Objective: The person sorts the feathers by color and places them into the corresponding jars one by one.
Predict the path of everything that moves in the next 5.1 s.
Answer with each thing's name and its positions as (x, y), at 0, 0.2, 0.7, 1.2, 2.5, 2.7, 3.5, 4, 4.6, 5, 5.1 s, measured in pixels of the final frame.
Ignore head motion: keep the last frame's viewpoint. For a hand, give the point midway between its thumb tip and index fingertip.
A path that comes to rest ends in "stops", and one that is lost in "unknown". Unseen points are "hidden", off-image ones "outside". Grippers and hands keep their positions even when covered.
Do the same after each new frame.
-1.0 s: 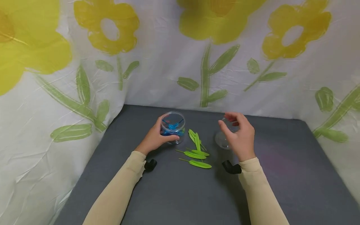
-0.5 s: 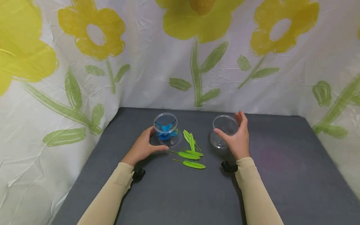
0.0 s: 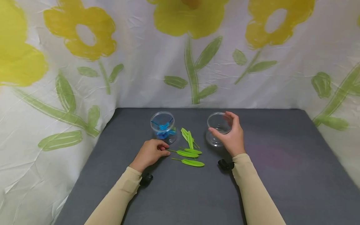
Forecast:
green feather: (187, 154) (187, 154) (186, 154) (187, 155) (214, 122) (215, 123) hidden hidden hidden hidden hidden
left hand: (166, 151) (168, 151) (167, 154) (168, 150) (197, 117) (200, 118) (198, 121) (185, 137) (173, 155) (171, 157) (171, 157)

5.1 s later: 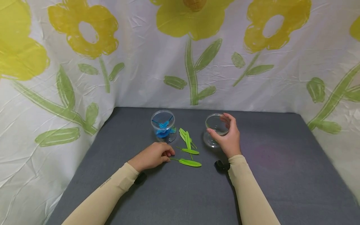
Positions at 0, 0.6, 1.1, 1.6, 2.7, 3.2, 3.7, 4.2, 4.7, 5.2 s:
green feather: (190, 162) (190, 162) (190, 159) (190, 146) (208, 118) (216, 122) hidden hidden hidden hidden
left hand: (169, 157) (169, 158) (168, 158) (168, 150) (189, 118) (200, 120) (205, 121) (191, 123) (185, 137) (177, 148)

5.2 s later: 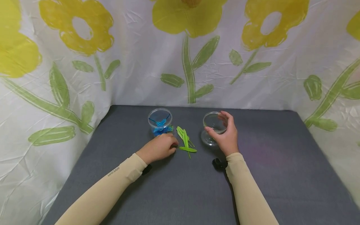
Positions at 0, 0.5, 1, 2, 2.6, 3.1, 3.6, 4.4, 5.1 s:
green feather: (188, 149) (188, 149) (189, 149) (191, 144) (191, 129) (202, 122) (210, 122) hidden hidden
left hand: (174, 147) (173, 146) (172, 149) (172, 148) (173, 135) (183, 126) (194, 122) (201, 120) (190, 134)

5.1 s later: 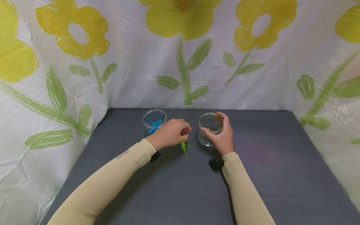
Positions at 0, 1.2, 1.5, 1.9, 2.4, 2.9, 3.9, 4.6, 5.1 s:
green feather: (183, 146) (183, 146) (179, 135) (179, 136) (180, 136) (184, 133) (196, 124) (210, 120) hidden
left hand: (186, 135) (182, 154) (183, 153) (185, 152) (186, 153) (187, 149) (195, 112) (205, 110) (206, 116)

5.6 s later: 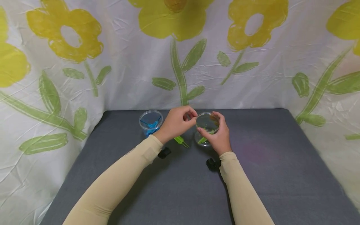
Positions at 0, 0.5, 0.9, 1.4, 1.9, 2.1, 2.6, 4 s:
green feather: (180, 139) (180, 139) (180, 139) (180, 139) (180, 139) (180, 141) (174, 131) (179, 123)
left hand: (193, 118) (186, 127) (184, 134) (183, 141) (182, 146) (182, 146) (183, 147) (188, 126)

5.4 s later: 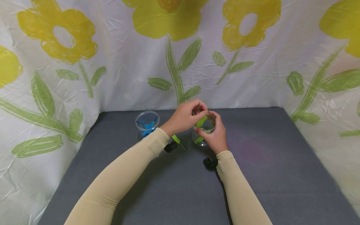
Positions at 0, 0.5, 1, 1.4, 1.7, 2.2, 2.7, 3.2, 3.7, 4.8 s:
green feather: (176, 139) (176, 139) (176, 139) (176, 139) (178, 142) (170, 131) (176, 138) (183, 145) (172, 128) hidden
left hand: (203, 113) (192, 119) (186, 124) (180, 142) (178, 145) (180, 145) (180, 148) (184, 149) (182, 132) unknown

